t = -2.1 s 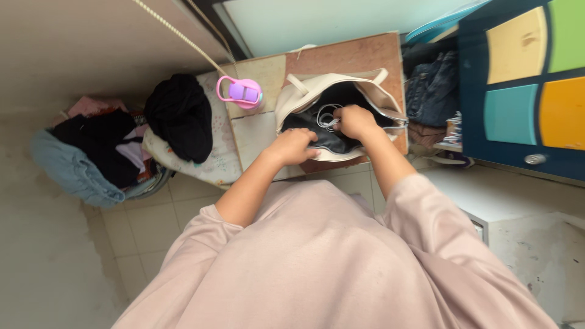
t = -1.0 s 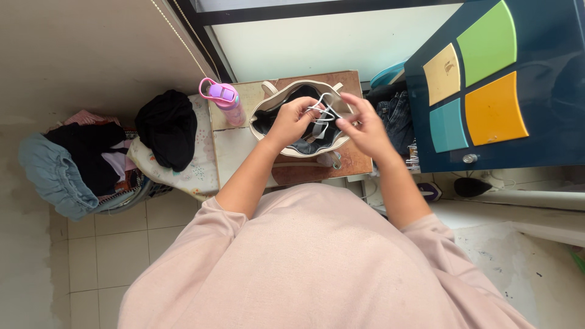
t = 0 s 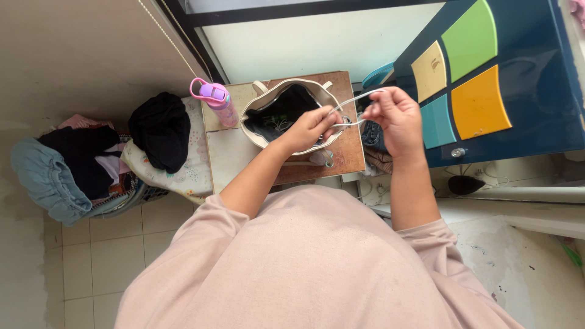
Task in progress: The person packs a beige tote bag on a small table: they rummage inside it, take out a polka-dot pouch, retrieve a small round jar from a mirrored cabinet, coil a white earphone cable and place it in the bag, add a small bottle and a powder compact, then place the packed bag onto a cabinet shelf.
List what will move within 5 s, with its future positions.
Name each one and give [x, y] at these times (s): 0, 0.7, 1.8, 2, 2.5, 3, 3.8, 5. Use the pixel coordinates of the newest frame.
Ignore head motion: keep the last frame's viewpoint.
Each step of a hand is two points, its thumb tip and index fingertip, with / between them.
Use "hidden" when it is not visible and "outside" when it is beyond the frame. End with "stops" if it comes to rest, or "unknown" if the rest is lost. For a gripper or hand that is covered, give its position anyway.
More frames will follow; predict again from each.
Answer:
white earphone cable: [347, 110] [347, 97] [346, 113] [342, 109] [328, 104] [279, 85] [329, 113] [278, 81]
left hand: [337, 117]/[341, 125] [344, 94]/[358, 95] [341, 122]/[348, 110] [336, 109]/[344, 118] [324, 103]/[338, 106] [279, 79]/[290, 88] [337, 125]/[341, 120] [285, 80]/[295, 88]
right hand: [383, 92]/[373, 97] [356, 113]/[351, 114] [356, 96]/[359, 95] [359, 96]/[362, 100] [331, 115]/[335, 122] [329, 133]/[326, 131] [336, 101]/[341, 100] [319, 139]/[319, 132]

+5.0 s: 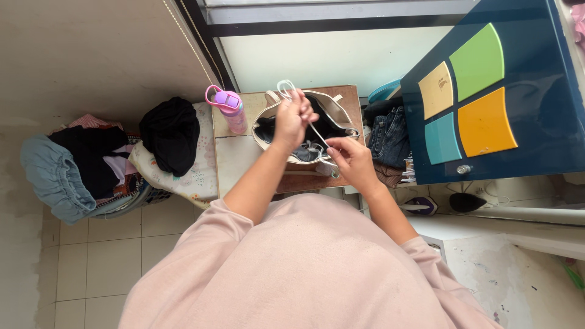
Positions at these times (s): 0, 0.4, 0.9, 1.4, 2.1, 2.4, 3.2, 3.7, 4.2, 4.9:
white earphone cable: [289, 92] [337, 122] [340, 123] [331, 115] [312, 108] [300, 96] [340, 139] [299, 107] [319, 117] [333, 142]
left hand: [295, 91]/[304, 99] [334, 124]/[340, 136] [338, 124]/[338, 140] [326, 114]/[335, 124] [317, 106]/[326, 116] [305, 101]/[308, 107] [341, 135]/[335, 153] [299, 100]/[308, 117] [320, 112]/[321, 131] [334, 137]/[324, 162]
right hand: [328, 150]/[327, 143] [339, 131]/[340, 126] [354, 119]/[356, 117] [335, 135]/[339, 127] [327, 147]/[326, 130] [333, 155]/[332, 148] [347, 127]/[353, 122] [358, 138]/[355, 144] [336, 146]/[334, 141] [351, 128]/[349, 136]

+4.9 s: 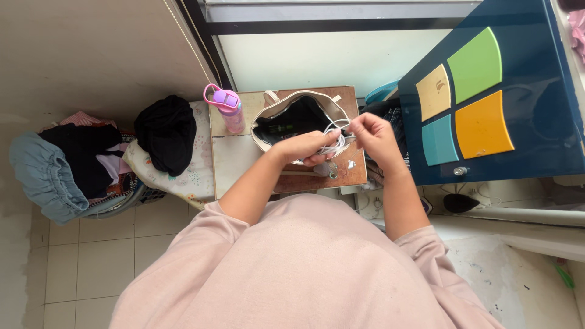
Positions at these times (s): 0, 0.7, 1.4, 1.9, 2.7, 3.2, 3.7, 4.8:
white earphone cable: [335, 138] [343, 133] [332, 121] [307, 109] [336, 143] [338, 143] [346, 139] [341, 157]
left hand: [336, 132]/[326, 158] [344, 139]/[339, 150] [335, 123]/[342, 129] [316, 108]/[315, 120] [341, 152]/[331, 161] [351, 160]/[348, 149] [339, 146]/[336, 144] [334, 165]/[327, 172]
right hand: [353, 124]/[351, 132] [370, 118]/[366, 123] [332, 143]/[347, 133] [338, 155]/[334, 150] [339, 144]/[334, 133] [340, 136]/[340, 134] [347, 132]/[346, 131] [349, 140]/[341, 135]

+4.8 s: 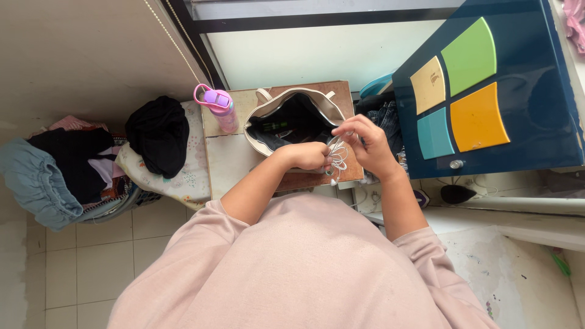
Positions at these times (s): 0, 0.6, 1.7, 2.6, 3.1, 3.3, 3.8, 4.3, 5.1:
white earphone cable: [337, 154] [336, 155] [333, 117] [339, 119] [333, 132] [327, 113] [332, 114] [333, 115] [335, 124]
left hand: [331, 162]/[323, 169] [333, 159]/[324, 169] [324, 122]/[321, 122] [334, 123]/[334, 129] [333, 137]/[332, 141] [323, 119]/[329, 126] [330, 120]/[334, 124] [332, 121]/[335, 126] [332, 128]/[329, 126]
right hand: [344, 136]/[336, 132] [336, 132]/[332, 128] [332, 142]/[333, 137] [339, 137]/[335, 138] [331, 130]/[332, 123] [331, 135]/[335, 130] [342, 132]/[342, 127] [342, 132]/[338, 128] [344, 127]/[337, 123]

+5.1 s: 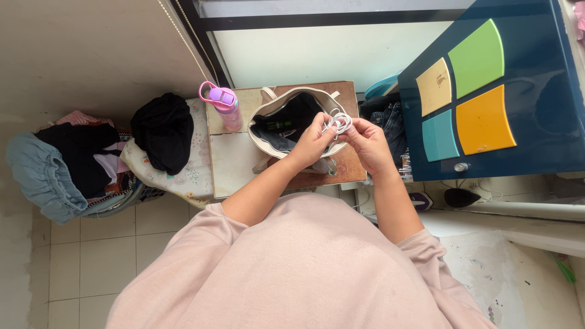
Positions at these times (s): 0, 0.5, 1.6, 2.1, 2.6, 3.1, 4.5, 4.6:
white earphone cable: [339, 123] [344, 125] [350, 133] [364, 133] [419, 161] [492, 214] outside outside
left hand: [336, 127]/[334, 126] [340, 129]/[336, 124] [351, 134]/[348, 135] [366, 137]/[360, 134] [417, 163]/[414, 159] [477, 216]/[472, 211] outside outside
right hand: [348, 127]/[342, 123] [348, 128]/[353, 116] [365, 131]/[370, 124] [375, 136]/[367, 131] [434, 165]/[432, 154] [485, 227]/[518, 210] outside outside

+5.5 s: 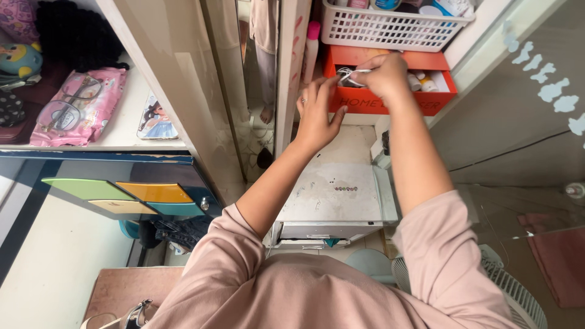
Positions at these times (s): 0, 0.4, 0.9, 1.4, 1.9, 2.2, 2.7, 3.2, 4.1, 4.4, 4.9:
beige tote bag: [119, 318] [119, 318] [119, 318] [119, 318] [119, 318] [119, 318] outside outside outside outside outside
orange box drawer: [390, 93] [393, 90] [394, 92] [378, 89] [324, 92] hidden hidden hidden hidden hidden hidden
left hand: [344, 109]/[337, 76] [345, 96]/[341, 75] [341, 94]/[333, 66] [311, 144]/[295, 124] [233, 260]/[220, 246] outside outside outside outside outside outside
right hand: [356, 76]/[360, 71] [358, 77]/[375, 93] [379, 102]/[398, 76] [365, 95]/[397, 71] [252, 253]/[240, 235] outside outside outside outside outside outside

